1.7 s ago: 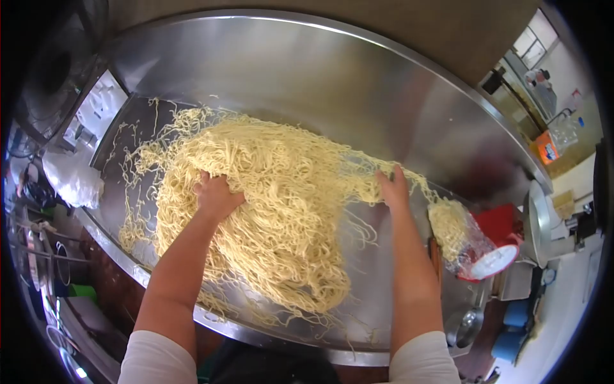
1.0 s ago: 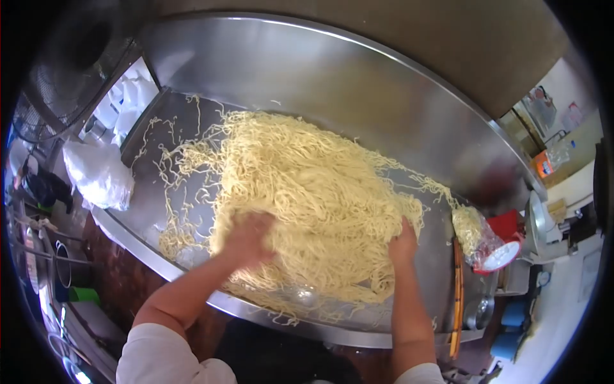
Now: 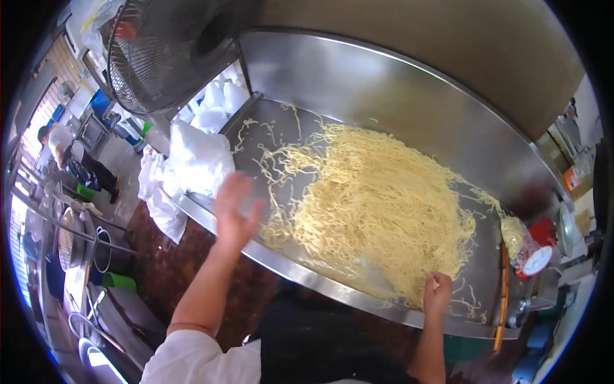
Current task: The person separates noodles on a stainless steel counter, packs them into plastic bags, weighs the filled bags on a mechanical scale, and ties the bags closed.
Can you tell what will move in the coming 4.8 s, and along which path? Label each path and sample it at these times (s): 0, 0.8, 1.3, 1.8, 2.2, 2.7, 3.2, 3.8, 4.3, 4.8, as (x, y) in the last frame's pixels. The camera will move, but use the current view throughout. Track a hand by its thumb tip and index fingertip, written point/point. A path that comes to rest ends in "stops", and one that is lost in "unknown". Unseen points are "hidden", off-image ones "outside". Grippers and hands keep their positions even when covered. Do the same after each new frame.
pile of yellow noodles: (384, 209) (384, 209) (384, 209) (384, 209) (384, 202) (380, 191) (402, 172) (394, 206) (405, 192) (405, 192)
clear plastic bag: hidden (168, 156) (253, 207) (299, 228) (250, 237) (251, 254) (264, 236) (272, 152) (444, 153) (356, 174)
left hand: (256, 205)/(246, 181) (151, 157)/(154, 154) (235, 166)/(240, 158) (279, 220)/(283, 216) (228, 204)/(225, 207) (236, 224)/(234, 220) (251, 200)/(249, 201) (264, 128)/(275, 130) (401, 140)/(398, 123) (342, 191)/(352, 180)
right hand: (430, 278)/(432, 277) (370, 242)/(375, 237) (271, 233)/(278, 203) (305, 248)/(303, 237) (332, 224)/(330, 193) (350, 165)/(354, 152) outside (357, 238)/(361, 226) (382, 184)/(393, 156) (355, 170)/(347, 170)

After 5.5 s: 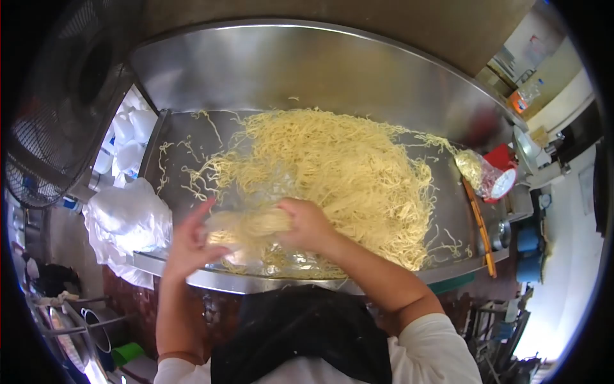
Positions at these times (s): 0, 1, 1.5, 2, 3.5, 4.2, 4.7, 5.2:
clear plastic bag: (240, 235) (225, 215) (286, 194) (244, 232) (246, 242) (242, 239) (235, 243) (253, 241)
left hand: (224, 244)/(217, 209) (243, 215)/(254, 146) (262, 205)/(268, 188) (198, 199)/(204, 187) (219, 241)/(228, 229) (220, 245)/(211, 239) (199, 228)/(207, 215) (240, 215)/(248, 218)
right hand: (274, 238)/(276, 217) (339, 190)/(333, 159) (265, 218)/(265, 212) (285, 241)/(280, 220) (276, 245)/(282, 232) (329, 203)/(339, 210) (271, 243)/(272, 232) (272, 243)/(285, 240)

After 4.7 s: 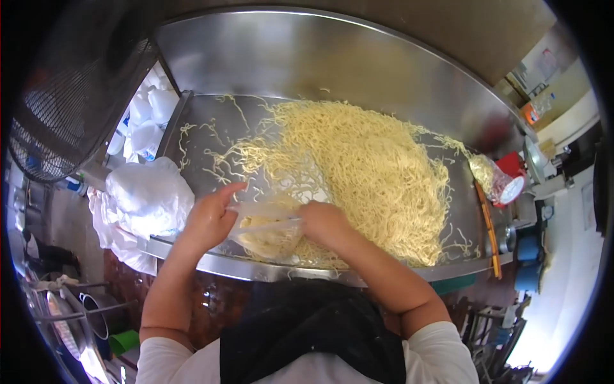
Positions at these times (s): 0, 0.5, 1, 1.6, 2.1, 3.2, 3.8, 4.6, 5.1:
clear plastic bag: (269, 228) (290, 227) (365, 264) (478, 276) (533, 226) (539, 159) stops
left hand: (235, 211)/(243, 198) (282, 200)/(289, 203) (397, 256)/(396, 248) (508, 257)/(508, 265) (560, 198)/(560, 201) (560, 147)/(557, 140) (554, 155)/(549, 148) (464, 187)/(461, 200) (520, 195)/(521, 199)
right hand: (304, 230)/(304, 219) (310, 229)/(321, 228) (416, 257)/(412, 248) (517, 289)/(520, 283) (560, 242)/(560, 239) (564, 167)/(562, 164) (563, 176)/(563, 173) (539, 196)/(538, 190) (491, 226)/(485, 225)

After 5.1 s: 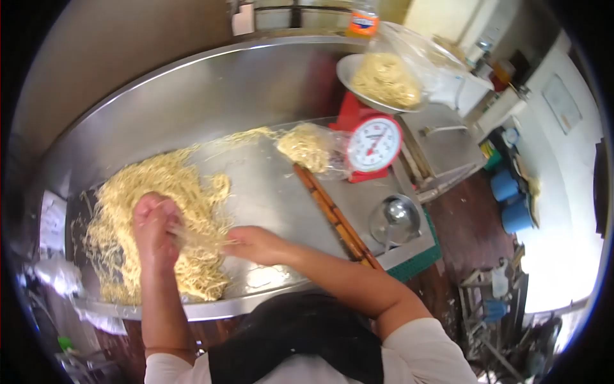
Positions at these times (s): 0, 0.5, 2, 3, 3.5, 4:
small handful of noodles: (197, 238) (201, 226) (354, 154) (406, 47) (407, 53) hidden
left hand: (169, 203)/(161, 213) (208, 223)/(203, 221) (212, 250)/(202, 249) (409, 59)/(403, 68) (401, 60)/(395, 69) (400, 49)/(391, 63)
right hand: (223, 249)/(226, 248) (210, 206)/(210, 225) (342, 110)/(332, 136) (406, 42)/(409, 45) (417, 37)/(417, 36) (435, 27)/(430, 22)

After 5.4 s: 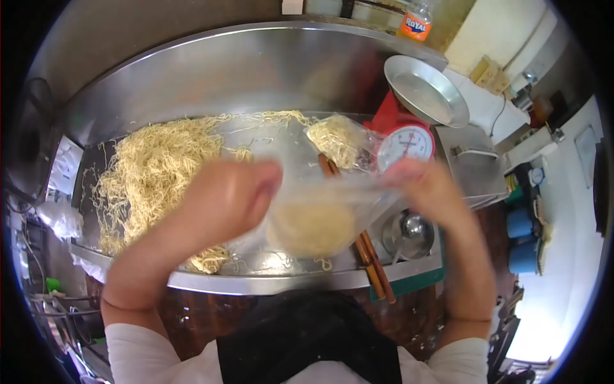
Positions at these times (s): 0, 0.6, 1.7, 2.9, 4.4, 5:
clear plastic bag: (312, 221) (283, 240) (287, 242) (274, 237) (267, 245) outside
left hand: (254, 184)/(265, 184) (281, 248)/(264, 215) (295, 246)/(293, 220) (280, 230)/(283, 212) (282, 248)/(281, 240) outside
right hand: (399, 180)/(393, 176) (290, 238)/(294, 227) (273, 228)/(276, 239) (294, 220)/(290, 220) (278, 255)/(283, 255) outside/(190, 383)

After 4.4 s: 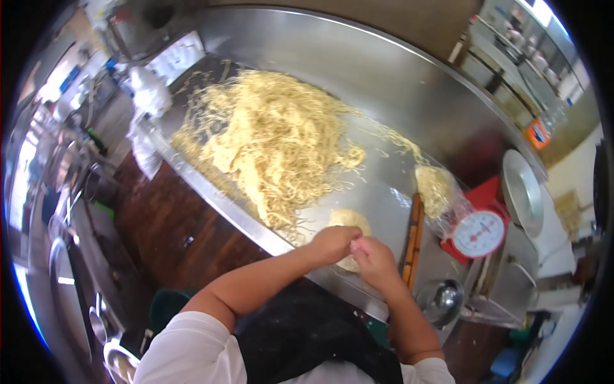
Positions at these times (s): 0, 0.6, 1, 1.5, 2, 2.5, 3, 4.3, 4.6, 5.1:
pile of yellow noodles: (273, 144) (273, 144) (273, 144) (273, 144) (273, 144) (273, 144) (273, 144) (278, 132) (280, 134) (201, 85)
clear plastic bag: (349, 235) (172, 323) outside (100, 359) hidden hidden hidden hidden hidden hidden
clear plastic bag: hidden hidden hidden hidden hidden hidden (126, 81) (164, 122) (156, 132) (163, 107)
left hand: (354, 246)/(357, 239) (179, 319)/(189, 318) (112, 369)/(114, 367) (112, 281)/(105, 267) (125, 175)/(124, 163) (135, 94)/(127, 87) (126, 81)/(127, 80) (158, 109)/(157, 107) (155, 114)/(154, 112) (162, 88)/(160, 89)
right hand: (355, 248)/(356, 251) (202, 336)/(173, 301) (180, 331)/(173, 307) (169, 273)/(171, 251) (152, 190)/(158, 182) (169, 141)/(181, 139) (162, 124)/(173, 119) (253, 98)/(266, 78) (246, 100)/(258, 90) outside

